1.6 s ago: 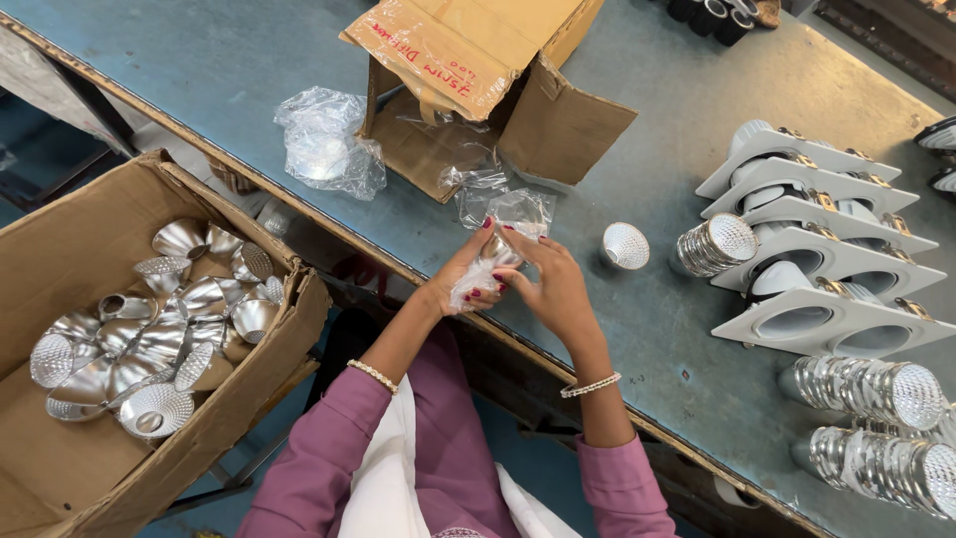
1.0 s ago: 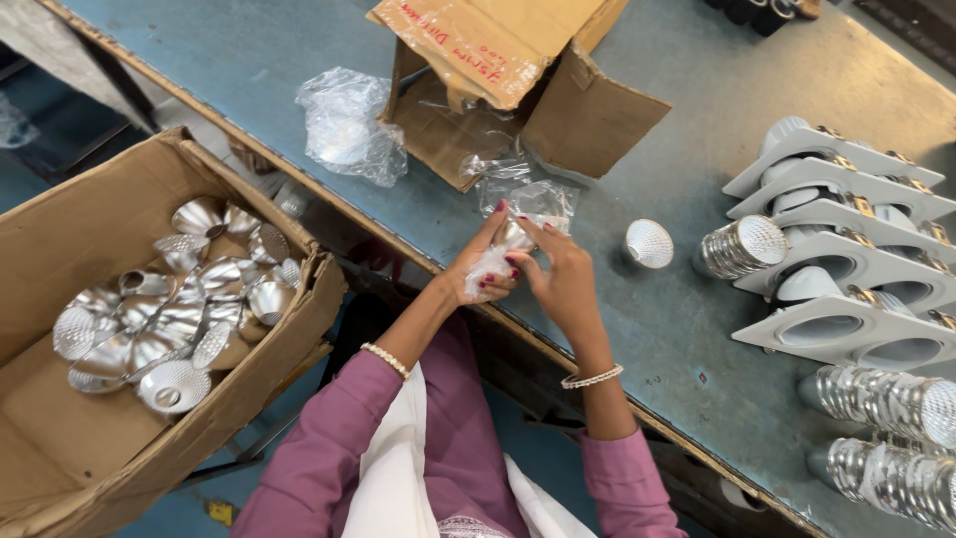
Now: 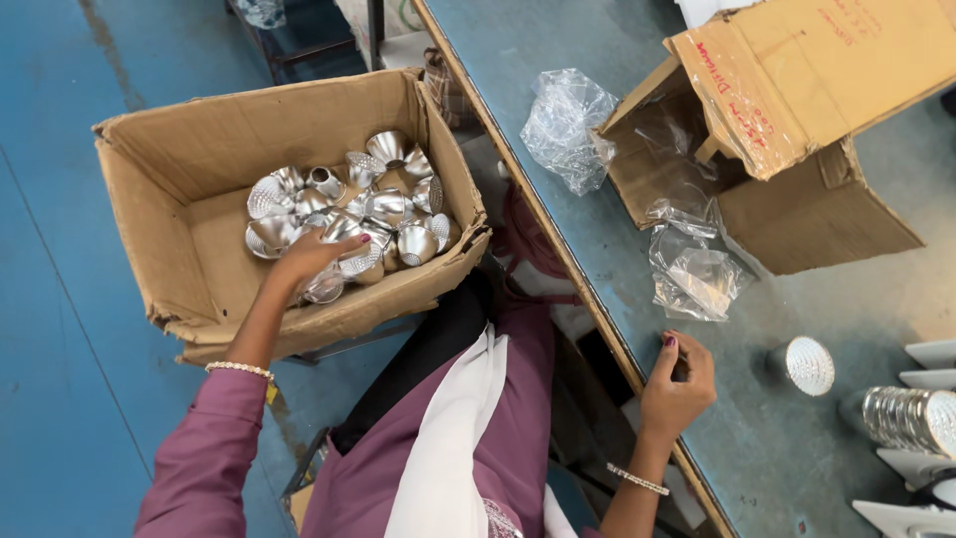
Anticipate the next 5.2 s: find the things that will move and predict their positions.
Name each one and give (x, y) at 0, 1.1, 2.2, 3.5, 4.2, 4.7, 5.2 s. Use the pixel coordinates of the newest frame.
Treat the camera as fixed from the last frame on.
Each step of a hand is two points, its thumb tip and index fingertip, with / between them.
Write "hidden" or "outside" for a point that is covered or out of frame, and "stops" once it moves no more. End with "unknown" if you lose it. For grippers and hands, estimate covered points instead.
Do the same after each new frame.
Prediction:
left hand: (365, 242)/(335, 232) (562, 303)/(570, 300) (546, 302)/(583, 310) (538, 281)/(578, 277) (537, 283)/(560, 304) (572, 309)/(577, 348) (683, 260)/(667, 280)
right hand: (673, 341)/(670, 333) (543, 337)/(540, 305) (556, 310)/(544, 318) (535, 315)/(535, 302) (571, 278)/(598, 243) (592, 321)/(577, 307) (703, 303)/(725, 277)

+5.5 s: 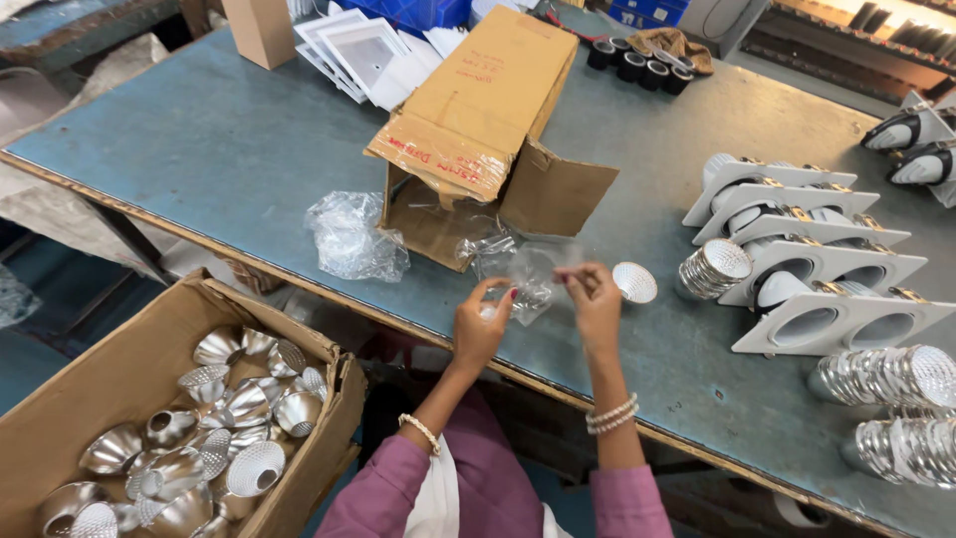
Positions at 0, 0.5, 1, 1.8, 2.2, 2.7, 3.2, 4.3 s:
clear plastic bag: (538, 279) (550, 301) (542, 311) (539, 303) (541, 316) (547, 325) (586, 363) (519, 417)
clear round diffuser disc: hidden (548, 301) (538, 308) (532, 302) (534, 313) (535, 319) (585, 364) (518, 417)
crumpled white plastic film wad: (488, 311) (489, 312) (481, 308) (466, 302) (468, 302) (469, 304) (487, 317) (483, 404)
left hand: (513, 293)/(508, 284) (517, 304)/(516, 308) (511, 296)/(511, 295) (495, 291)/(493, 300) (499, 296)/(495, 304) (501, 300)/(497, 308) (525, 311)/(521, 312) (523, 396)/(524, 394)
right hand: (565, 280)/(569, 273) (580, 317)/(587, 317) (571, 322)/(566, 315) (581, 319)/(587, 318) (594, 329)/(576, 310) (600, 340)/(595, 336) (606, 333)/(606, 348) (539, 388)/(535, 386)

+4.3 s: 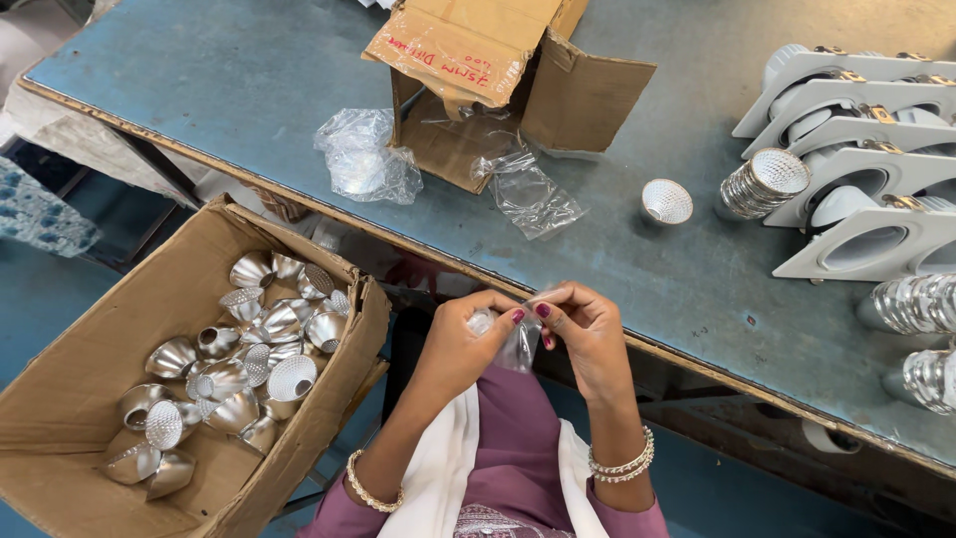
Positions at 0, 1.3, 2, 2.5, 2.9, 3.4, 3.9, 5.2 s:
clear plastic bag: (518, 335) (516, 316) (494, 313) (490, 312) (483, 326) (480, 320) (474, 312) (401, 319)
clear round diffuser disc: (518, 335) hidden (494, 313) hidden hidden hidden (499, 315) (531, 311)
crumpled white plastic film wad: (481, 321) (505, 341) (448, 314) (455, 326) (431, 332) (474, 357) (475, 363) (325, 314)
left hand: (522, 314)/(525, 312) (525, 328)/(509, 305) (492, 312)/(480, 319) (492, 332)/(483, 337) (461, 326)/(448, 331) (489, 345)/(478, 344) (506, 356)/(494, 342) (357, 299)/(352, 298)
right hand: (541, 306)/(537, 305) (529, 286)/(536, 312) (537, 285)/(524, 312) (495, 313)/(495, 324) (504, 323)/(518, 336) (496, 345)/(487, 333) (500, 336)/(493, 310) (572, 302)/(565, 307)

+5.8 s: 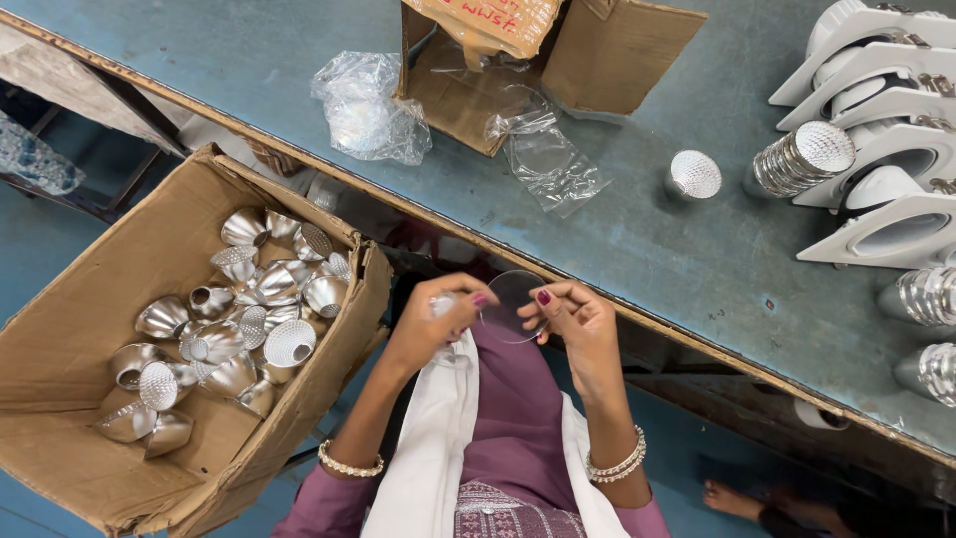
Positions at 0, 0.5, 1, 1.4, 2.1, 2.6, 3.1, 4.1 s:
silver reflector cup: (693, 176) (693, 176) (693, 176) (693, 176) (693, 176) (693, 176) (693, 176) (684, 194)
clear round diffuser disc: (514, 306) (505, 292) (502, 289) (505, 288) (499, 288) (505, 295) (541, 292) (685, 190)
crumpled white plastic film wad: (442, 306) (447, 303) (446, 305) (455, 314) (445, 315) (454, 315) (494, 312) (615, 247)
left hand: (476, 307)/(488, 300) (487, 287)/(481, 306) (484, 285)/(482, 307) (491, 291)/(491, 311) (478, 290)/(485, 317) (479, 282)/(491, 311) (502, 266)/(514, 302) (619, 240)/(627, 226)
right hand: (546, 293)/(535, 296) (534, 310)/(522, 309) (517, 315)/(529, 305) (538, 287)/(526, 307) (564, 305)/(567, 255) (486, 371)/(490, 306) (590, 334)/(589, 278) (660, 210)/(700, 171)

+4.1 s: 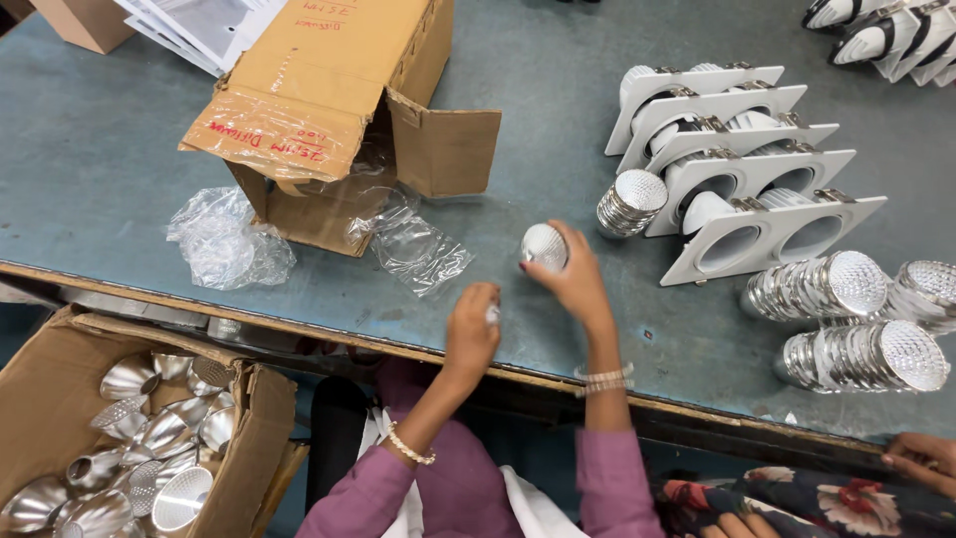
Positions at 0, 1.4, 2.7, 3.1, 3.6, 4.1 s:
silver reflector cup: (542, 250) (501, 313) (500, 316) (498, 319) (478, 292) (463, 289)
clear round diffuser disc: (544, 245) (516, 315) (517, 320) (512, 323) (492, 291) (468, 282)
crumpled white plastic film wad: (491, 312) (462, 313) (461, 312) (462, 313) (451, 307) (444, 302)
left hand: (494, 305)/(497, 291) (495, 328)/(507, 292) (495, 328)/(505, 292) (494, 328)/(505, 297) (482, 311)/(489, 263) (469, 293)/(478, 275)
right hand: (526, 268)/(553, 226) (504, 339)/(525, 285) (504, 354)/(518, 285) (500, 360)/(511, 287) (492, 316)/(493, 270) (469, 316)/(471, 272)

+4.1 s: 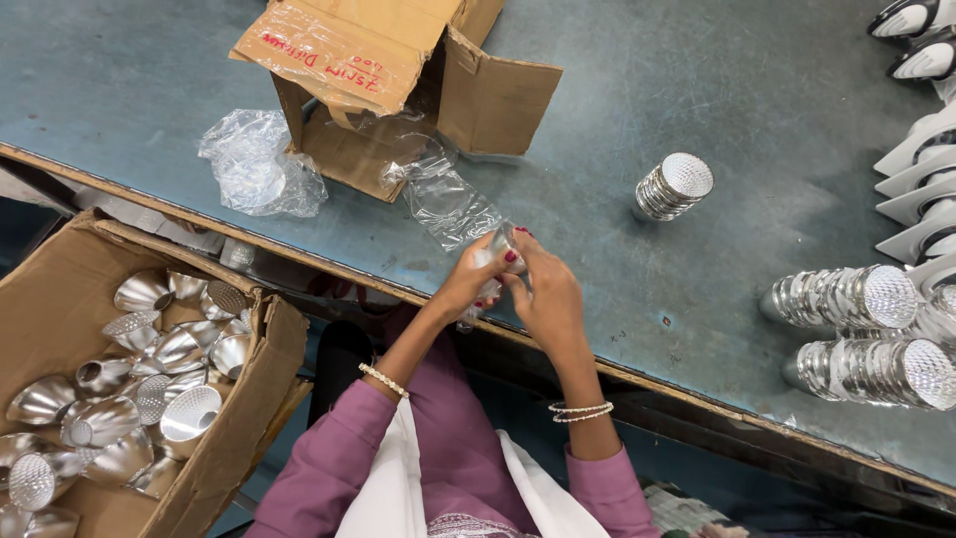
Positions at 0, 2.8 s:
right hand: (507, 278)/(517, 234) (655, 282)/(652, 279)

